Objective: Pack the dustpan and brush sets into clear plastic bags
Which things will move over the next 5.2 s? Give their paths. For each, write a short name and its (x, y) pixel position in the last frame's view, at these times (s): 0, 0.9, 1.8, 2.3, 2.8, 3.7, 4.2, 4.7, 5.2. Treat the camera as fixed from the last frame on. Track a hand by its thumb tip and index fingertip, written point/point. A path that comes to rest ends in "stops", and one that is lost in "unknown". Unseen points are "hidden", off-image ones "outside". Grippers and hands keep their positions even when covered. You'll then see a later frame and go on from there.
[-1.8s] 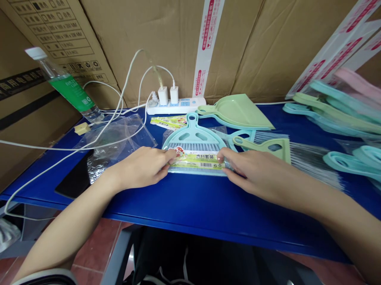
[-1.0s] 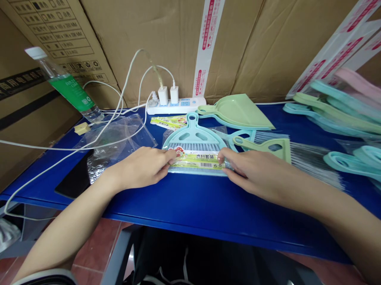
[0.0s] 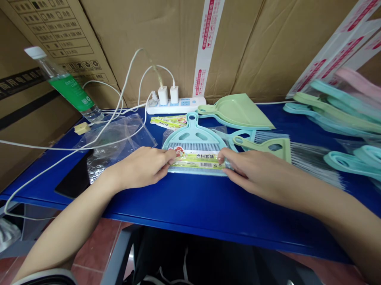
left hand: (166, 164)/(170, 166) (164, 164)/(169, 166) (163, 157)/(167, 163) (166, 160)/(182, 163) (165, 159)/(181, 161) (166, 162)/(191, 160) (169, 162)/(195, 159) stops
right hand: (225, 166)/(222, 168) (228, 166)/(217, 169) (232, 162)/(228, 169) (223, 161)/(213, 169) (218, 162)/(208, 167) (219, 164)/(200, 164) stops

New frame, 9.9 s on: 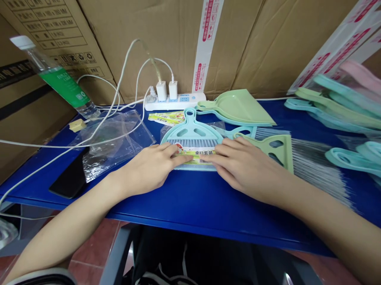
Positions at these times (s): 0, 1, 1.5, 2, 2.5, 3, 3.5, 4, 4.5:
left hand: (166, 161)/(189, 158) (150, 152)/(162, 158) (160, 150)/(160, 158) (163, 154)/(171, 155) (166, 155)/(173, 155) (171, 159)/(188, 153) (171, 159)/(188, 154) (170, 159)/(183, 156) (171, 159)/(188, 152)
right hand: (214, 160)/(200, 160) (236, 153)/(224, 161) (234, 154)/(229, 164) (226, 152)/(227, 161) (224, 154)/(216, 160) (209, 164)/(200, 162) (204, 168)/(196, 161) (205, 167)/(200, 165) (205, 167)/(200, 163)

